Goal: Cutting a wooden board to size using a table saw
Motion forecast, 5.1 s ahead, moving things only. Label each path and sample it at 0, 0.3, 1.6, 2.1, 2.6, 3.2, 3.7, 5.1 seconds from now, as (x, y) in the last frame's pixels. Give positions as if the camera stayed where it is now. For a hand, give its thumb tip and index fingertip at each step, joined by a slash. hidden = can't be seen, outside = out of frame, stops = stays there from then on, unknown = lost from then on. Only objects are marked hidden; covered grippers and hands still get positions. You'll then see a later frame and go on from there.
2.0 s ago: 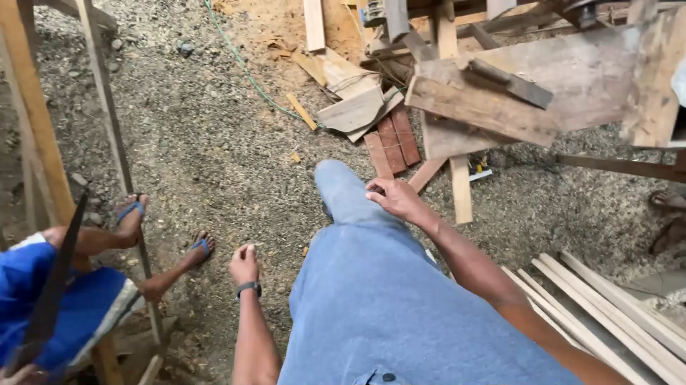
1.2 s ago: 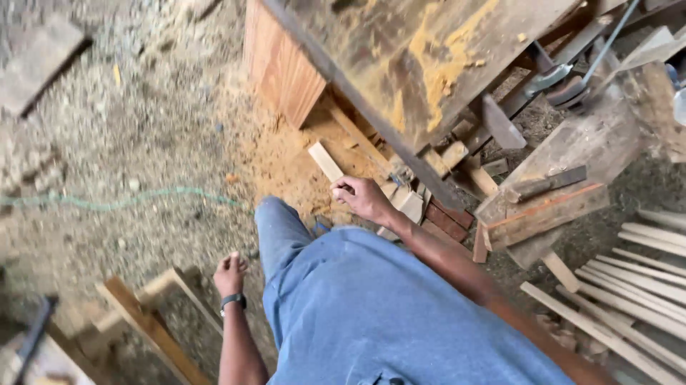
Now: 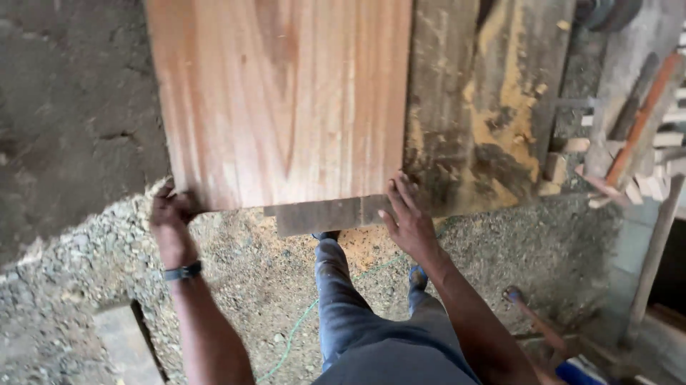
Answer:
brown wooden board: (284, 102) (287, 105) (417, 338) outside outside (151, 216) (161, 206) (214, 202)
pinkish wooden board with arched grain: (295, 185) (295, 185) (295, 185) (295, 185) (295, 185) (295, 185) (295, 185) (286, 269)
left hand: (184, 198)/(174, 183) (202, 156)/(191, 167) (366, 378)/(379, 356) unknown
right hand: (379, 212)/(386, 184) (373, 216)/(388, 185) (465, 280)/(453, 279) (536, 303)/(511, 288) (353, 251)/(359, 224) (335, 253)/(343, 208) (330, 248)/(330, 208) (425, 326)/(419, 299)

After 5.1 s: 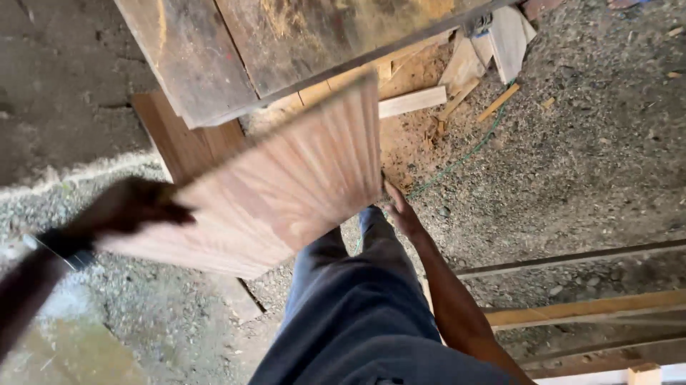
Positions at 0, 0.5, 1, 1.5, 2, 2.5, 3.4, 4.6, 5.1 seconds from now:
pinkish wooden board with arched grain: (273, 187) (269, 149) (283, 122) (289, 112) (269, 106) (261, 97) (252, 93) (256, 94) (270, 83)
left hand: (194, 220)/(192, 213) (193, 43)/(170, 66) (69, 23)/(51, 20) (235, 160)/(219, 164) (221, 125)/(189, 132) (204, 108)/(192, 114) (198, 85)/(179, 90) (197, 80)/(181, 84) (256, 125)/(243, 57)
right hand: (386, 202)/(391, 181) (382, 143)/(385, 163) (375, 111)/(386, 141) (352, 166)/(376, 106) (363, 132)/(370, 72) (358, 120)/(367, 59) (354, 105)/(366, 41) (356, 97)/(364, 31) (365, 80)/(354, 24)

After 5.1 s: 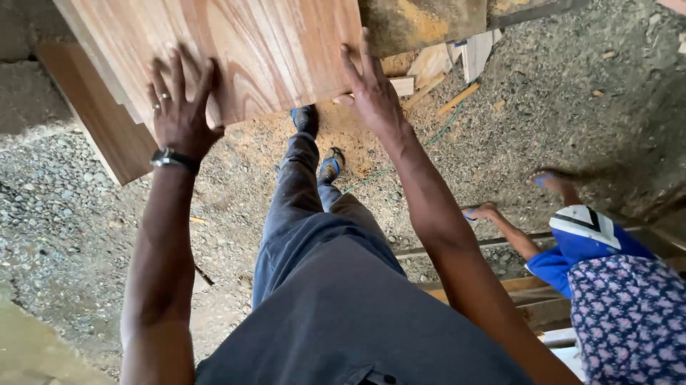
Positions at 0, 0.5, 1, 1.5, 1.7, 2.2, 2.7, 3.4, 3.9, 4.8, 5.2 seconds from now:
left hand: (224, 138)/(212, 64) (221, 136)/(216, 59) (221, 135)/(212, 55) (220, 130)/(211, 52) (217, 128)/(210, 50) (219, 129)/(208, 50) (220, 128)/(206, 47) (222, 120)/(208, 37) (219, 113)/(207, 31) (226, 101)/(204, 16) (225, 99)/(201, 11)
right hand: (345, 95)/(341, 42) (376, 81)/(356, 43) (302, 93)/(261, 67) (291, 89)/(259, 55) (292, 87)/(258, 55) (298, 85)/(257, 54) (304, 81)/(259, 46) (301, 77)/(261, 39) (302, 72)/(261, 31) (295, 64)/(243, 24) (299, 62)/(241, 19)

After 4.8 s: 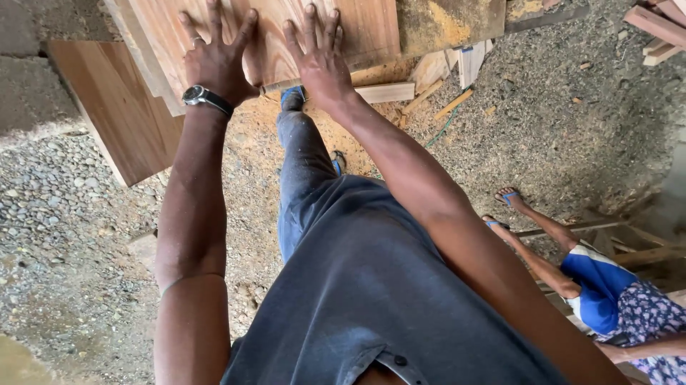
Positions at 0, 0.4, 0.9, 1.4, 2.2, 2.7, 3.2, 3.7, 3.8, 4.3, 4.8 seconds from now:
pinkish wooden board with arched grain: (266, 37) (267, 36) (270, 36) (267, 30) (263, 23) (263, 20) (260, 13) (256, 5) (256, 3) outside outside
left hand: (264, 93)/(252, 11) (264, 92)/(251, 5) (261, 82)/outside (260, 76)/outside (254, 66)/outside (253, 57)/outside (252, 48)/outside (248, 42)/outside (249, 39)/outside (244, 33)/outside (241, 27)/outside
right hand: (329, 60)/(286, 20) (333, 59)/(284, 16) (336, 57)/(284, 12) (335, 47)/(282, 4) (326, 45)/outside (315, 36)/outside (317, 34)/outside (319, 26)/outside (319, 24)/outside (314, 22)/outside (313, 16)/outside

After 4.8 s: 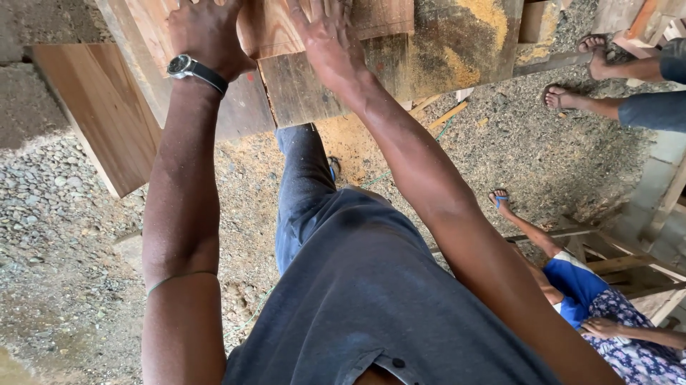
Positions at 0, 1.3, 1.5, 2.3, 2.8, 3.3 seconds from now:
pinkish wooden board with arched grain: (270, 25) outside outside outside outside outside
left hand: (256, 62)/outside (272, 61)/outside (270, 59)/outside (267, 40)/outside (263, 32)/outside (259, 19)/outside
right hand: (327, 49)/(292, 0) (329, 22)/outside (330, 23)/outside (305, 7)/outside (329, 3)/outside outside

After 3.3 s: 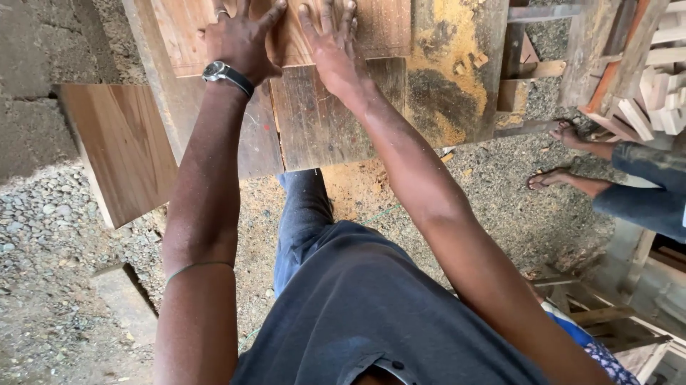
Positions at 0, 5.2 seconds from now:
pinkish wooden board with arched grain: (283, 30) outside
right hand: (338, 57)/(302, 6) outside

